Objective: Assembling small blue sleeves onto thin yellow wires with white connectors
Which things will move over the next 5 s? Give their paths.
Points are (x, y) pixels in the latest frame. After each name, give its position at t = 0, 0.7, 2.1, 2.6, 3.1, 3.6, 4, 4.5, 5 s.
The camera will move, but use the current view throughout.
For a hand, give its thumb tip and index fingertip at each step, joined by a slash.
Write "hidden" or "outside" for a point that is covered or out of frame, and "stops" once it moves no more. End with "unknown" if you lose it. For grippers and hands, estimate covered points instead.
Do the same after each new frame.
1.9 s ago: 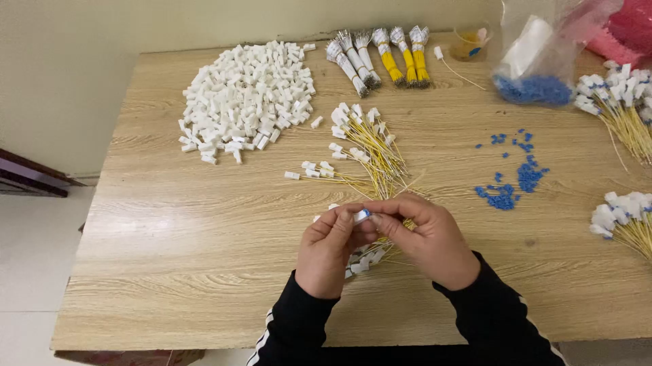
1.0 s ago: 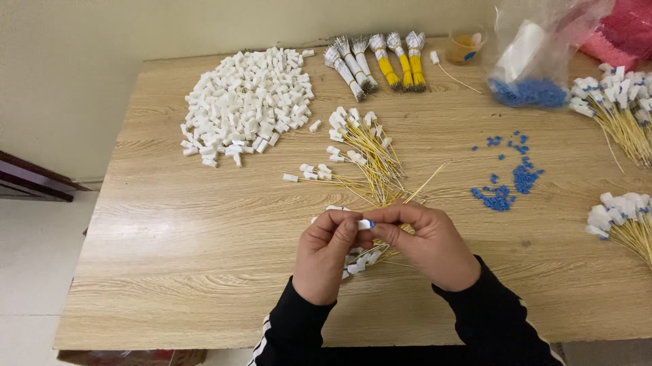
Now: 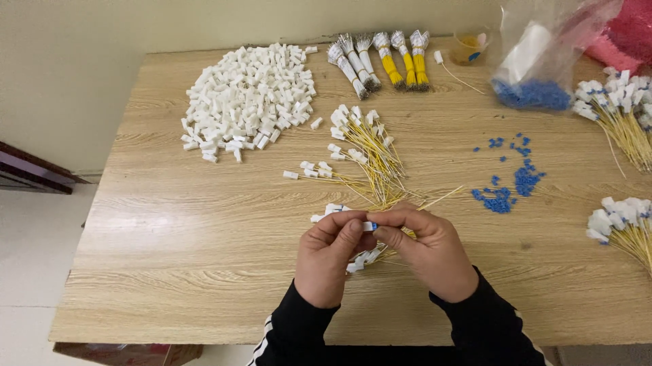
yellow wire with white connector: (368, 226) (374, 232) (382, 229) (378, 229) (380, 231) (382, 231) (372, 225) (384, 234) (393, 255)
small blue sleeve: (375, 226) (381, 232) (390, 230) (384, 229) (387, 231) (389, 230) (376, 224) (390, 235) (397, 257)
left hand: (359, 225)/(365, 216) (366, 232)/(371, 223) (372, 231)/(376, 223) (369, 229)/(374, 222) (370, 230)/(376, 222) (372, 232)/(376, 224) (362, 227)/(366, 221) (374, 230)/(382, 224) (387, 246)/(393, 247)
right hand: (377, 232)/(371, 220) (383, 238)/(377, 225) (392, 236)/(387, 225) (387, 235)/(380, 223) (390, 236)/(383, 225) (393, 235)/(390, 228) (383, 244)/(377, 226) (397, 241)/(392, 234) (396, 260)/(407, 258)

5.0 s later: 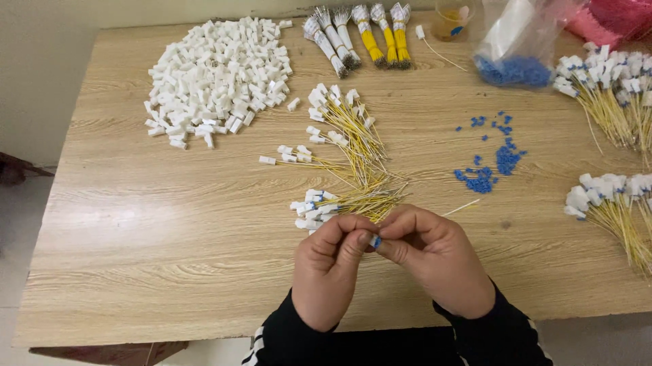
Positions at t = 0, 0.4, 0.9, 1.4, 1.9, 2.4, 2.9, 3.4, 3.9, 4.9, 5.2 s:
yellow wire with white connector: (374, 241) (371, 233) (347, 217) hidden hidden hidden hidden hidden hidden hidden hidden
small blue sleeve: (378, 243) (374, 233) (350, 217) hidden hidden hidden hidden hidden hidden hidden hidden
yellow wire with white connector: (268, 161) (268, 161) (268, 161) (268, 161) (270, 165) (267, 158) (353, 197) (359, 202) (359, 209) (356, 205) (352, 210)
small blue sleeve: hidden hidden hidden hidden hidden hidden (381, 203) (383, 207) (378, 200) (360, 210) (354, 214)
left hand: (367, 232)/(373, 232) (366, 228)/(372, 228) (340, 215)/(347, 210) (261, 183)/(261, 172) (271, 166)/(264, 162) (266, 164)/(263, 162) (346, 203)/(344, 197) (354, 212)/(353, 200) (359, 219)/(356, 199) (354, 214)/(352, 211) (349, 219)/(345, 214)
right hand: (377, 246)/(388, 244) (373, 237)/(383, 233) (414, 197)/(412, 190) (459, 137)/(464, 128) (460, 124)/(460, 131) (414, 197)/(409, 192) (383, 209)/(383, 200) (387, 211)/(382, 204) (382, 205)/(379, 196) (366, 217)/(359, 203) (361, 220)/(354, 205)

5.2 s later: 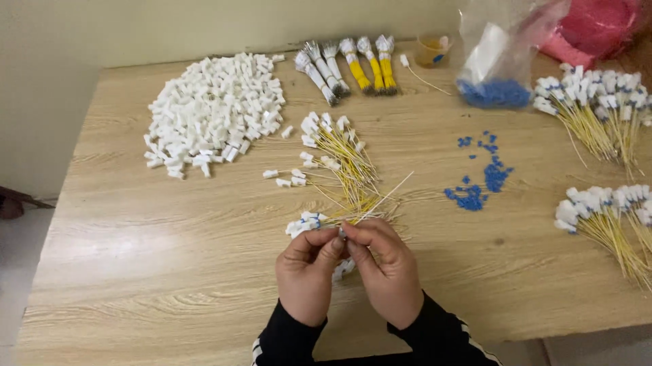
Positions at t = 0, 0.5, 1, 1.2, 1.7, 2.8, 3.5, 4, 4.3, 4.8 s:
yellow wire with white connector: (342, 233) (347, 230) (354, 248) hidden hidden hidden hidden hidden hidden hidden
yellow wire with white connector: (270, 174) (270, 174) (270, 174) (270, 174) (270, 174) (306, 214) (319, 222) (341, 229) (333, 230) (333, 230)
left hand: (340, 242)/(337, 238) (341, 234)/(341, 219) (351, 251)/(351, 238) (346, 240)/(348, 231) (255, 181)/(254, 164) (299, 220)/(300, 205) (320, 232)/(316, 215) (341, 244)/(337, 230) (332, 239)/(328, 230) (332, 236)/(328, 232)
right hand: (350, 243)/(342, 229) (368, 251)/(359, 233) (368, 272)/(360, 248) (396, 218)/(387, 201) (475, 157)/(471, 157) (466, 147)/(469, 150) (338, 230)/(340, 216) (349, 228)/(346, 221) (341, 236)/(336, 225) (340, 239)/(335, 228)

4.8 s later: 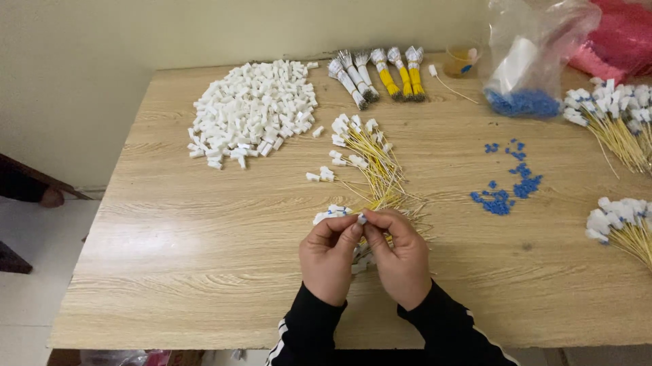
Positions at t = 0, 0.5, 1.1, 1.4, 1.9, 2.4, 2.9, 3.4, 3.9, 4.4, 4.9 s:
yellow wire with white connector: (313, 177) (313, 177) (310, 162) (317, 184) (351, 201) (371, 214) (371, 219) (367, 218) (356, 214) hidden hidden
left hand: (359, 226)/(355, 222) (305, 185)/(303, 165) (314, 167)/(306, 161) (319, 191)/(313, 185) (347, 209)/(347, 198) (370, 225)/(367, 206) (370, 228)/(370, 213) (362, 226)/(364, 213) (348, 216)/(351, 204) (323, 184)/(319, 170) (328, 182)/(325, 173)
right hand: (367, 227)/(364, 215) (493, 213)/(496, 203) (472, 193)/(480, 188) (481, 183)/(483, 188) (495, 169)/(499, 163) (391, 211)/(388, 204) (384, 218)/(379, 212) (378, 223)/(374, 211) (385, 218)/(381, 201) (480, 192)/(486, 190) (489, 189)/(489, 182)

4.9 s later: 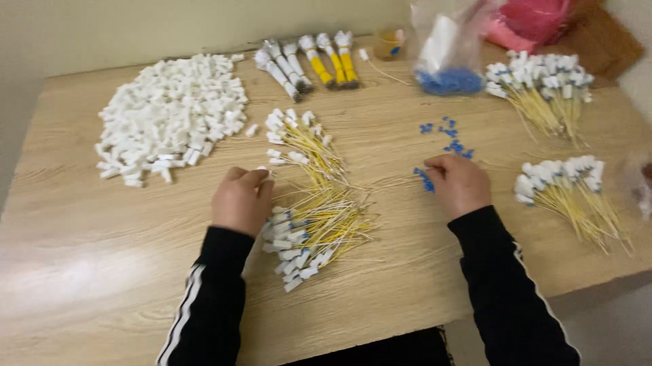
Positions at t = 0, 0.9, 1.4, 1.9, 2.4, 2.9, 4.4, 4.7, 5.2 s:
yellow wire with white connector: (265, 173) (298, 207) (310, 223) (304, 223) hidden hidden hidden hidden hidden
yellow wire with white connector: hidden (263, 173) (263, 173) (263, 173) (263, 173) (266, 173) (289, 212) (297, 215) (307, 215)
left hand: (269, 185)/(265, 175) (297, 213)/(296, 200) (314, 230)/(313, 215) (307, 231)/(305, 217) (270, 200)/(266, 185) (269, 179)/(270, 168) (288, 218)/(289, 202) (298, 219)/(296, 205) (308, 228)/(304, 212)
right hand: (428, 170)/(428, 163) (386, 180)/(384, 178) (320, 215)/(319, 213) (317, 229)/(309, 225) (422, 171)/(425, 161) (418, 166)/(420, 163) (308, 214)/(309, 206) (317, 208)/(313, 203) (315, 210)/(314, 208)

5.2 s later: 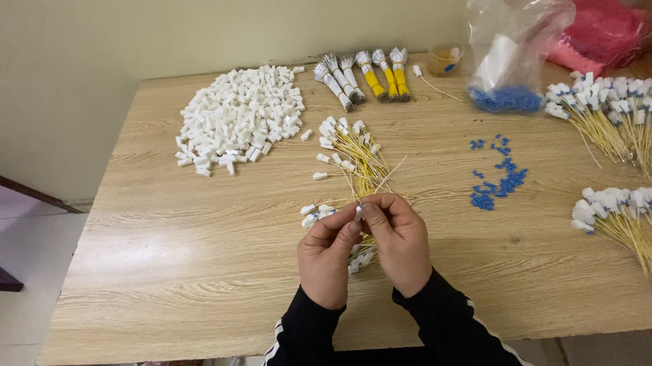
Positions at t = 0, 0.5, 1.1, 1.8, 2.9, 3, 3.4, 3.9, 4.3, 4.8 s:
yellow wire with white connector: (320, 176) (320, 176) (320, 176) (307, 173) (344, 215) (346, 216) (345, 211) hidden hidden hidden
yellow wire with white connector: hidden hidden hidden (323, 157) (323, 157) (323, 157) (323, 157) (323, 157) (326, 154) (308, 170)
left hand: (357, 225)/(354, 210) (347, 220)/(346, 211) (317, 185)/(311, 170) (313, 174)/(312, 169) (343, 227)/(340, 212) (343, 227)/(340, 213) (345, 223)/(340, 209) (325, 211)/(326, 208) (324, 164)/(323, 146) (320, 171)/(311, 168)
right hand: (366, 208)/(365, 206) (361, 219)/(354, 212) (491, 178)/(493, 173) (426, 174)/(431, 169) (355, 229)/(350, 206) (354, 229)/(349, 209) (349, 229)/(347, 203) (477, 181)/(475, 164) (479, 178)/(487, 176) (453, 174)/(456, 178)

